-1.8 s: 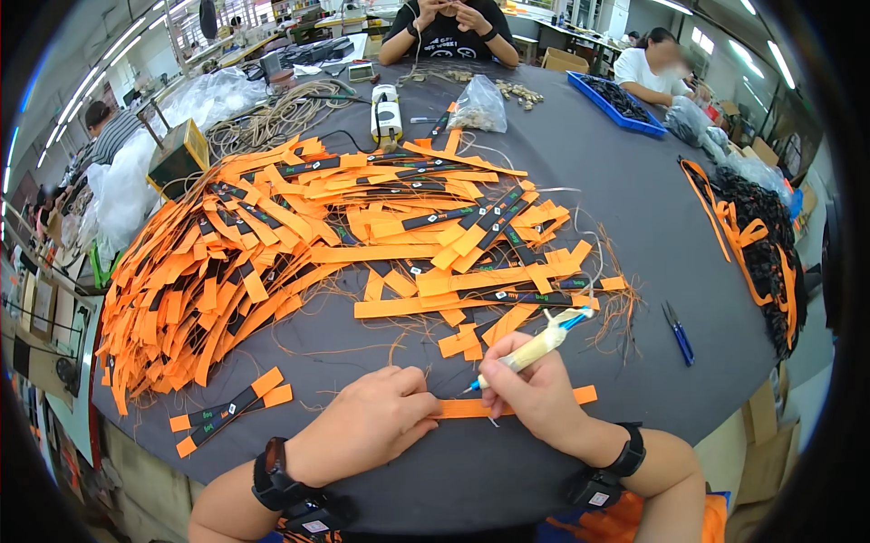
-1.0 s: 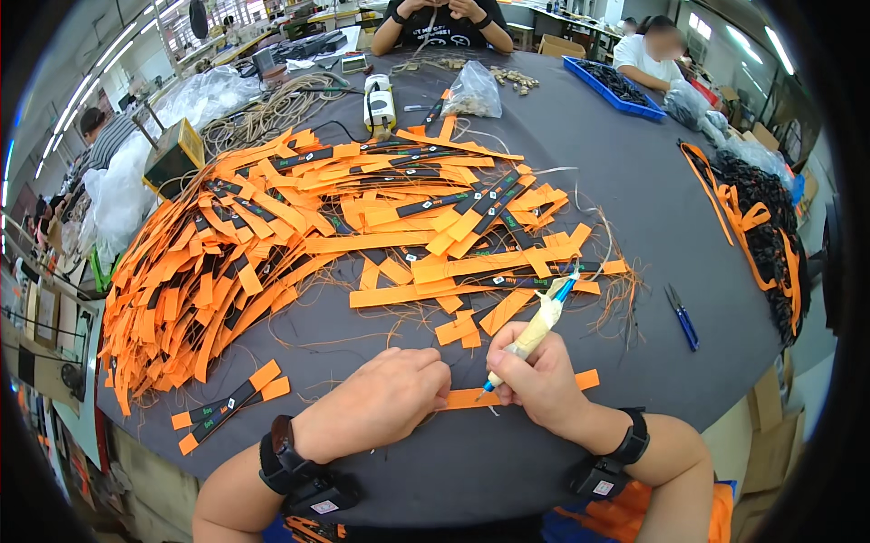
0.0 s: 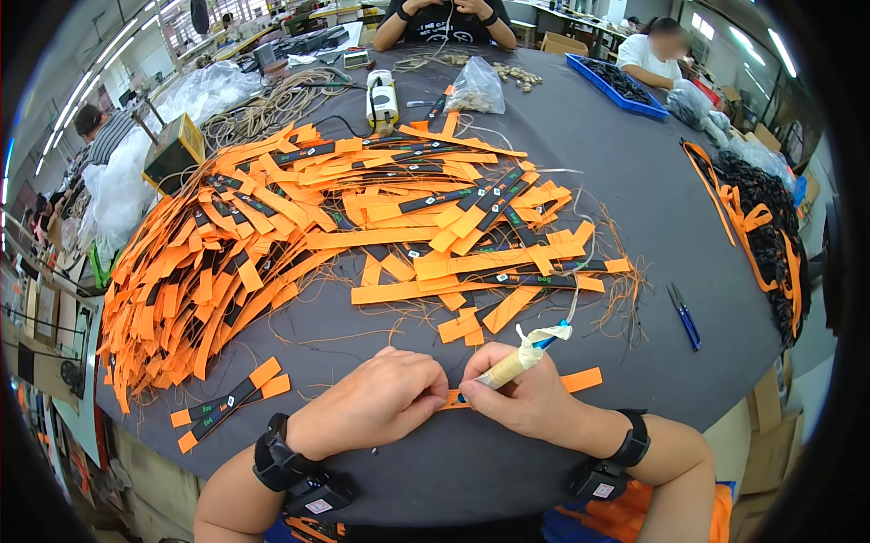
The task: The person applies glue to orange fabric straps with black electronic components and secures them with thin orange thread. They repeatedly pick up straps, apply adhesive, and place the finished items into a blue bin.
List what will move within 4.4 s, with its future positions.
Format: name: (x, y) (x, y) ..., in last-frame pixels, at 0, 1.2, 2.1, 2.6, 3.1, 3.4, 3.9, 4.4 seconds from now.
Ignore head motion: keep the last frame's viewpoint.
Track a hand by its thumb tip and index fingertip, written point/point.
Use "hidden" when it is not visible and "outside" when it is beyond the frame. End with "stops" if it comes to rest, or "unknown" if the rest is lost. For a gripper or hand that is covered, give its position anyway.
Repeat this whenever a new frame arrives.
tape-wrapped blue pen tool: (515, 364) (520, 351) (516, 355) (522, 348) (527, 340) (614, 269) (663, 237) (676, 237)
orange strap with black label: (502, 394) (502, 394) (501, 395) (501, 394) (500, 395) (517, 382) (516, 397) (224, 383)
left hand: (438, 404)/(435, 398) (434, 394)/(431, 388) (437, 395)/(431, 392) (438, 394)/(431, 392) (404, 346)/(399, 335) (452, 416)/(457, 382) (422, 428)/(427, 416) (185, 407)/(180, 383)

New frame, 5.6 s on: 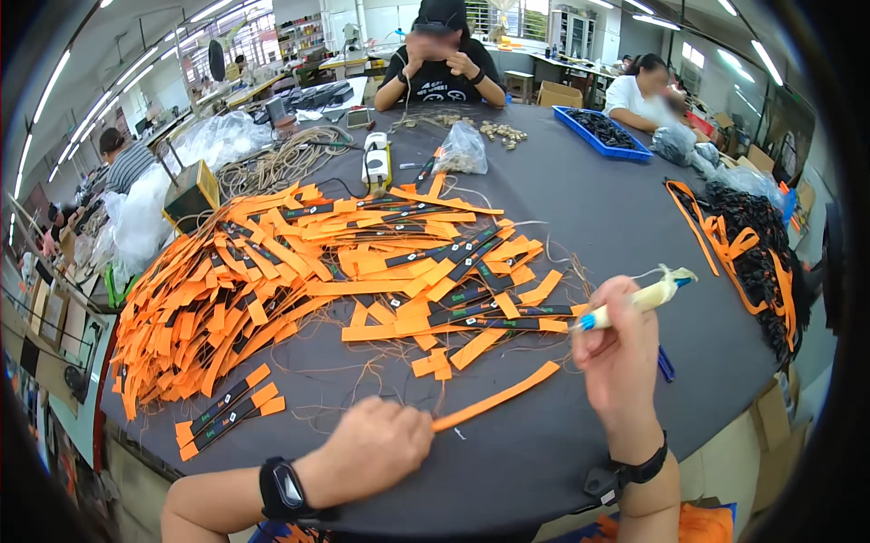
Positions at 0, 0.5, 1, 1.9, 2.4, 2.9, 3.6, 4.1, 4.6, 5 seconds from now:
tape-wrapped blue pen tool: (635, 301) (574, 335) (503, 377) (488, 390) (483, 401) (478, 405) (483, 401) (502, 375) (486, 391) (479, 400)
orange strap with black label: (483, 403) (424, 376) (464, 422) stops
left hand: (422, 434)/(419, 422) (368, 349)/(374, 334) (409, 447)/(404, 424) (406, 423)/(399, 421) (407, 421)/(402, 421) (410, 422)/(404, 423) (405, 416)/(400, 418) (414, 423)/(411, 404) (406, 412)/(403, 409) (408, 412)/(403, 409)
right hand: (618, 287)/(602, 303) (539, 333)/(534, 340) (461, 387)/(464, 391) (443, 404)/(447, 403) (435, 423)/(438, 419) (431, 426)/(435, 421) (436, 419)/(440, 418) (461, 385)/(462, 390) (440, 406)/(442, 404) (432, 418)/(436, 412)

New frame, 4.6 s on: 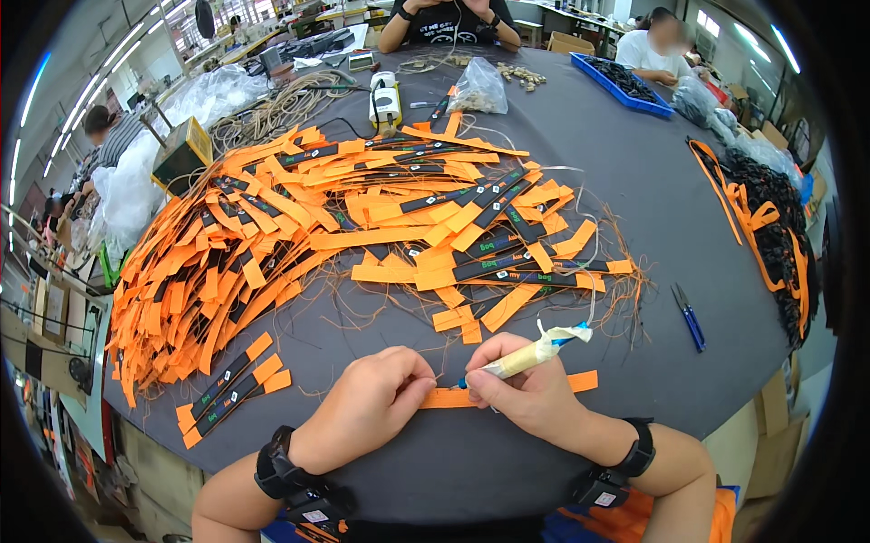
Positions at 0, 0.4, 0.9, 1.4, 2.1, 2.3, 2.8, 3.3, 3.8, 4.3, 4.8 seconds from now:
tape-wrapped blue pen tool: (521, 358) (514, 369) (512, 370) (511, 372) (512, 371) (512, 371) (511, 370) (510, 371) (540, 341) (523, 356) (515, 363)
left hand: (429, 384)/(425, 380) (430, 383)/(425, 379) (429, 376)/(423, 376) (431, 374)/(423, 376) (431, 376)/(423, 376) (431, 375)/(423, 377) (431, 374)/(423, 376) (429, 373)/(423, 373) (429, 410)/(427, 393) (424, 381)/(427, 376) (434, 405)/(429, 398)
right hand: (470, 377)/(471, 373) (461, 392)/(463, 384) (461, 392)/(463, 380) (460, 394)/(462, 382) (461, 391)/(463, 383) (460, 391)/(462, 383) (459, 391)/(463, 383) (461, 388)/(463, 381) (495, 353)/(496, 351) (471, 374)/(474, 371) (461, 383)/(469, 381)

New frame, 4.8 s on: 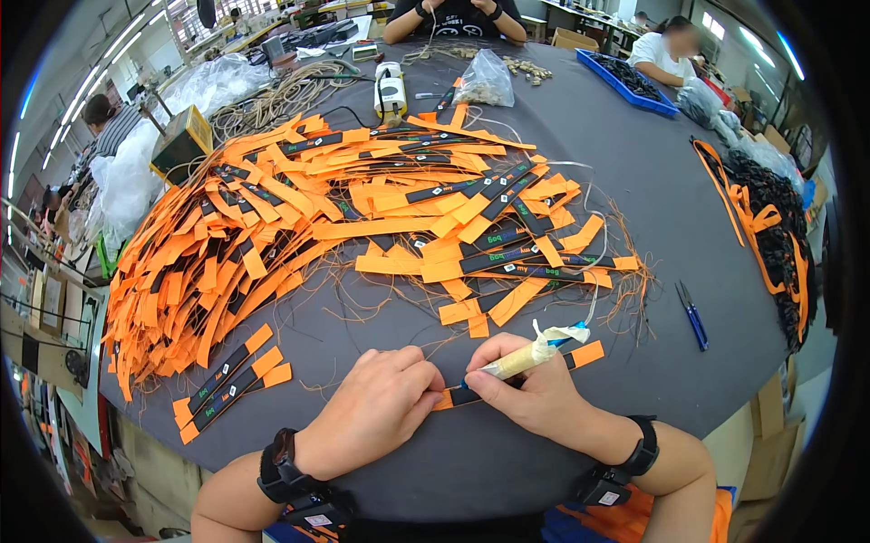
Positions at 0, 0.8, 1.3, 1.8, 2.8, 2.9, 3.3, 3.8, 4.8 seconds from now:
tape-wrapped blue pen tool: (522, 358) (519, 361) (533, 351) (522, 364) (519, 364) (519, 364) (524, 358) (523, 358) (570, 323)
left hand: (439, 400)/(434, 393) (440, 393)/(435, 389) (425, 387)/(422, 377) (441, 412)/(434, 405) (441, 407)/(432, 401) (441, 406)/(432, 401) (435, 404)/(426, 399) (426, 394)/(417, 391) (417, 365)/(412, 364)
right hand: (467, 378)/(475, 376) (467, 380)/(474, 375) (479, 370)/(484, 373) (471, 384)/(477, 381) (471, 388)/(475, 383) (470, 385)/(476, 381) (471, 382)/(477, 379) (472, 379)/(477, 376) (527, 331)/(522, 330)

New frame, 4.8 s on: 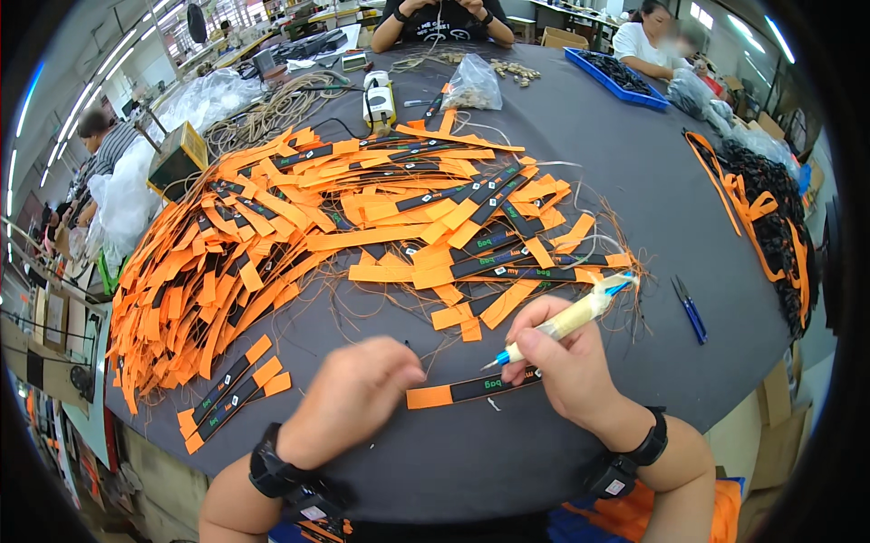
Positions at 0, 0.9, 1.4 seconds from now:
tape-wrapped blue pen tool: (561, 323) (633, 258) (635, 253)
left hand: (412, 370)/(407, 370) (481, 386)/(481, 377) (496, 386)/(495, 371)
right hand: (518, 333)/(514, 332) (620, 238)/(611, 251) (623, 233)/(614, 248)

